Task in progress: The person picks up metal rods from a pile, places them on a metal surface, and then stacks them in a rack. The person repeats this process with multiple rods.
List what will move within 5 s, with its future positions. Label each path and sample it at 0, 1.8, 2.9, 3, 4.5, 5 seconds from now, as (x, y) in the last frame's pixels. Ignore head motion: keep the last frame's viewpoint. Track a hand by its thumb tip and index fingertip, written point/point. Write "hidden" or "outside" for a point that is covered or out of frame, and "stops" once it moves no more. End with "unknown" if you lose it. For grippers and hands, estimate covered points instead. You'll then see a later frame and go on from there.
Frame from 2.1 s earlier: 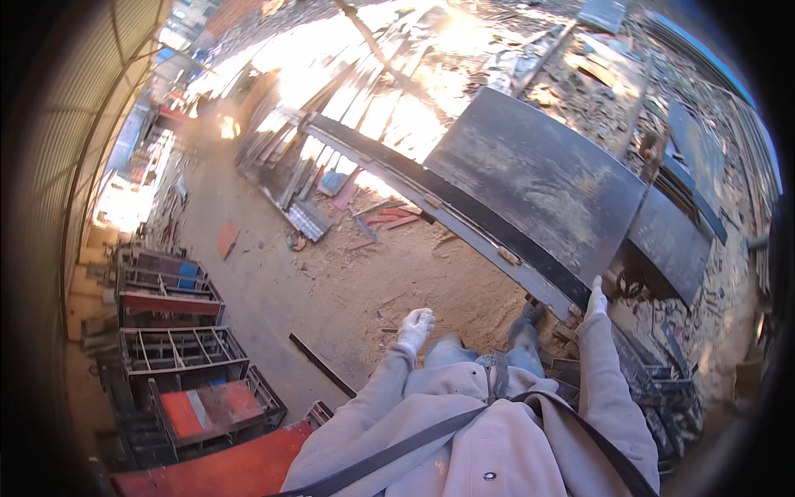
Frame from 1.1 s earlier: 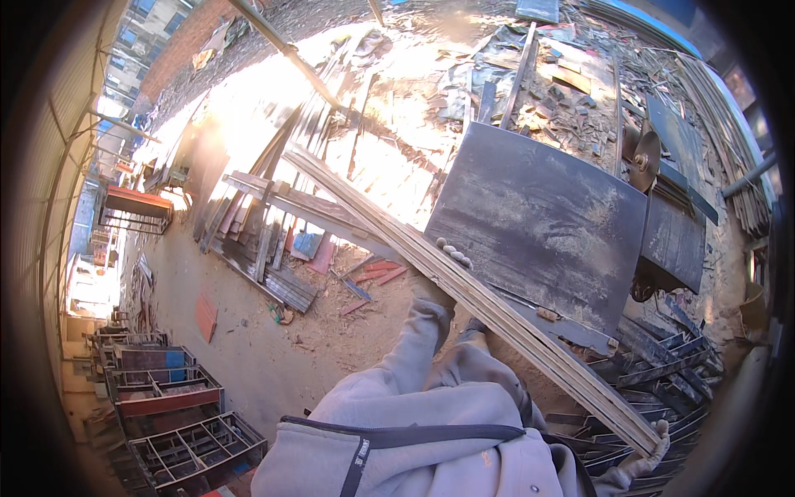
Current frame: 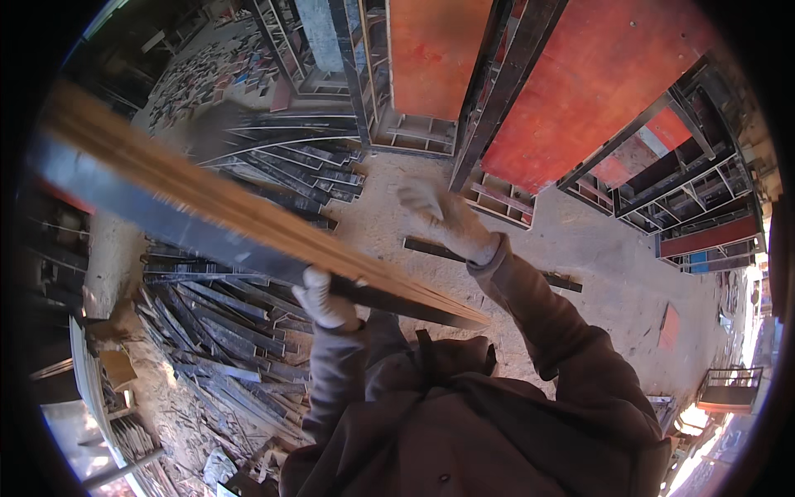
bundle of long black plywood strips: (267, 242) (418, 120) hidden hidden hidden hidden
black plywood offcut strip: outside outside outside outside (239, 470) (208, 425)
left hand: (306, 269)/(308, 253) (400, 283)/(405, 305) outside outside outside outside
right hand: (415, 219)/(410, 184) (405, 172)/(405, 173) (268, 399)/(255, 398) (262, 419)/(250, 419) outside (193, 455)/(191, 466)

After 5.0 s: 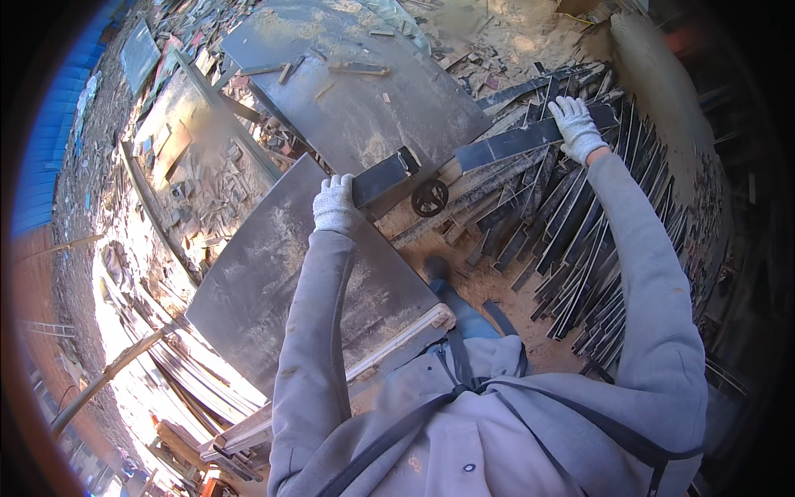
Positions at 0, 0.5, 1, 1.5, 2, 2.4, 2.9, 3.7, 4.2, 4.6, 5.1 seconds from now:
sliding metal saw table: (298, 280) (298, 280) (298, 280) (298, 280) (298, 280) (298, 280) (298, 280) (298, 280) (298, 280) (301, 277) (283, 251)
stack of short black plywood pieces: (375, 180) (384, 271) (411, 317) (406, 322) (407, 322) (408, 316) (401, 321) (400, 323) (408, 317) (417, 306) (418, 284)
black plywood offcut strip: (534, 137) (508, 140) stops
left hand: (364, 210)/(352, 179) (378, 297)/(365, 259) (393, 325)/(380, 307) (388, 321)/(384, 308) (386, 326)/(385, 315) (387, 328)/(386, 317) (379, 338)/(382, 322) (381, 331)/(384, 320) (430, 346)/(391, 303) (423, 333)/(387, 290) (414, 299)/(372, 254)
right hand: (560, 138)/(544, 108) (400, 258)/(401, 221) (444, 298)/(437, 275) (446, 299)/(432, 273) (445, 308)/(431, 276) (442, 301)/(441, 268) (439, 302)/(439, 273) (439, 299)/(432, 272) (436, 300)/(431, 275) (432, 284)/(443, 261) (407, 285)/(419, 304)

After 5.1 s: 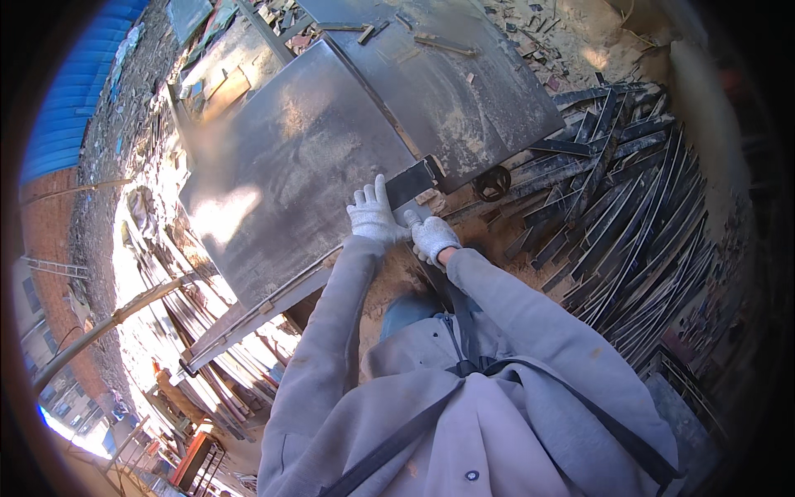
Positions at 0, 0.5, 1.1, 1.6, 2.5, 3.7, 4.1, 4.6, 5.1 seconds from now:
sliding metal saw table: (298, 168) (286, 156) (271, 129) (322, 194) (322, 194) (322, 194) (322, 194) hidden hidden
stack of short black plywood pieces: (404, 185) (399, 161) (372, 118) (409, 203) (670, 364) hidden hidden hidden hidden
left hand: (411, 231)/(376, 177) (404, 204)/(371, 152) (383, 168)/(349, 112) (398, 227)/(389, 204) (512, 323)/(528, 319) (565, 383)/(563, 371) (591, 397)/(591, 389) (596, 339)/(598, 325) (590, 328)/(590, 317)
right hand: (406, 214)/(416, 241) (399, 185)/(403, 213) (387, 156)/(393, 172) (502, 296)/(508, 299) (667, 391)/(665, 384) (570, 398)/(570, 396) (589, 396)/(587, 397) (595, 369)/(599, 370) (602, 361)/(607, 363)

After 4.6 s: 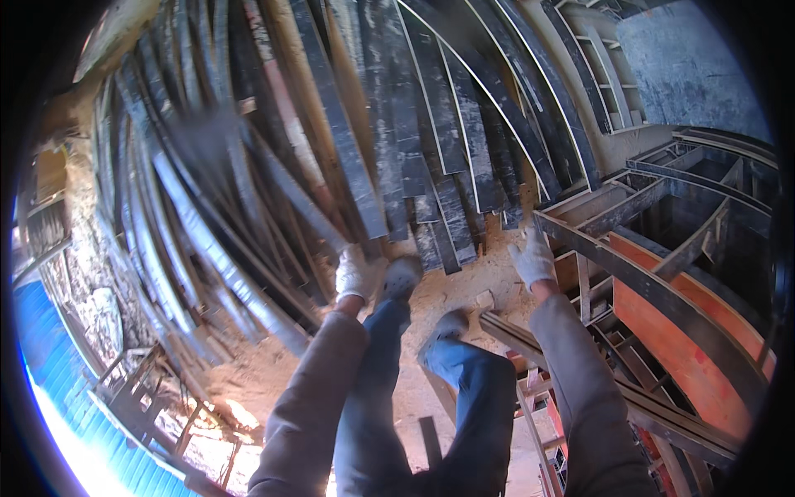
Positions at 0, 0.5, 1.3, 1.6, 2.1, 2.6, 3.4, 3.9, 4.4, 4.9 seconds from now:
bundle of long black plywood strips: (338, 118) (333, 131) (347, 149) (329, 156) (332, 158) (333, 150) (349, 161) (333, 150) (333, 168) (325, 151)
left hand: (381, 261)/(350, 246) (388, 233)/(367, 226) (394, 257)/(411, 246) (375, 266)/(386, 257) (386, 268)/(397, 254) (391, 269)/(400, 261) (411, 310)/(417, 291) (400, 289)/(406, 278) (378, 270)/(385, 263) (376, 269)/(377, 259)
right hand: (507, 244)/(524, 224) (535, 175)/(551, 156) (386, 247)/(409, 234) (420, 161)/(452, 135) (422, 182)/(424, 171) (403, 276)/(415, 257) (364, 246)/(383, 203) (354, 237)/(373, 200) (395, 179)/(431, 151) (375, 211)/(405, 189)

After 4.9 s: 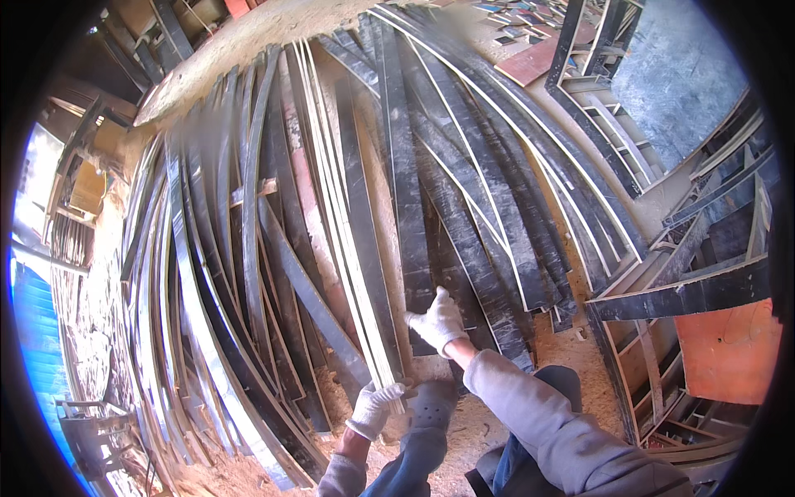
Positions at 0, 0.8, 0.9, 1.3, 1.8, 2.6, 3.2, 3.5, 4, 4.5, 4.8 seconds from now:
bundle of long black plywood strips: (344, 224) (350, 216) (342, 220) (354, 230) (381, 265) (385, 309) hidden hidden hidden hidden hidden
left hand: (398, 385)/(400, 376) (408, 381)/(414, 378) (405, 382)/(411, 379) (411, 379)/(418, 374) (441, 375)/(440, 367) (435, 389)/(442, 385) unknown
right hand: (401, 313)/(437, 291) (443, 327)/(450, 293) (447, 345)/(464, 304) (426, 355)/(451, 317) (438, 340)/(448, 308) (461, 332)/(470, 310) unknown

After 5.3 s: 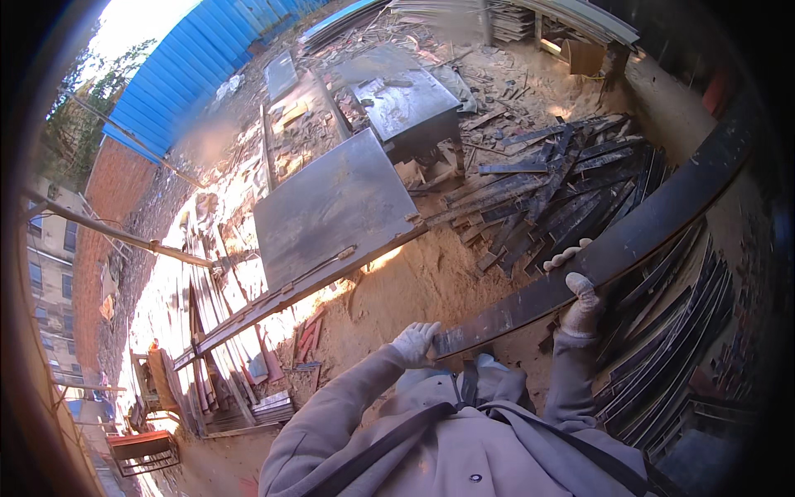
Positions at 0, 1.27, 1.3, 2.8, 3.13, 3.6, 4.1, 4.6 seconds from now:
sliding metal saw table: (333, 209) (333, 209) (333, 209) (333, 178) (328, 163) (322, 140) (318, 131) (317, 129)
bundle of long black plywood strips: (602, 261) (355, 209) (352, 211) (332, 206) (325, 186) (315, 159) (311, 148) (311, 145)
left hand: (439, 367)/(438, 324) (284, 240)/(298, 240) (280, 241)/(296, 243) (330, 222)/(320, 211) (324, 201)/(314, 190) (315, 172)/(306, 162) (311, 161)/(301, 153) (310, 158)/(301, 149)
right hand: (569, 279)/(582, 242) (414, 174)/(408, 163) (411, 174)/(405, 167) (369, 190)/(366, 185) (360, 171)/(358, 165) (345, 148)/(346, 139) (338, 138)/(340, 130) (337, 135)/(339, 128)

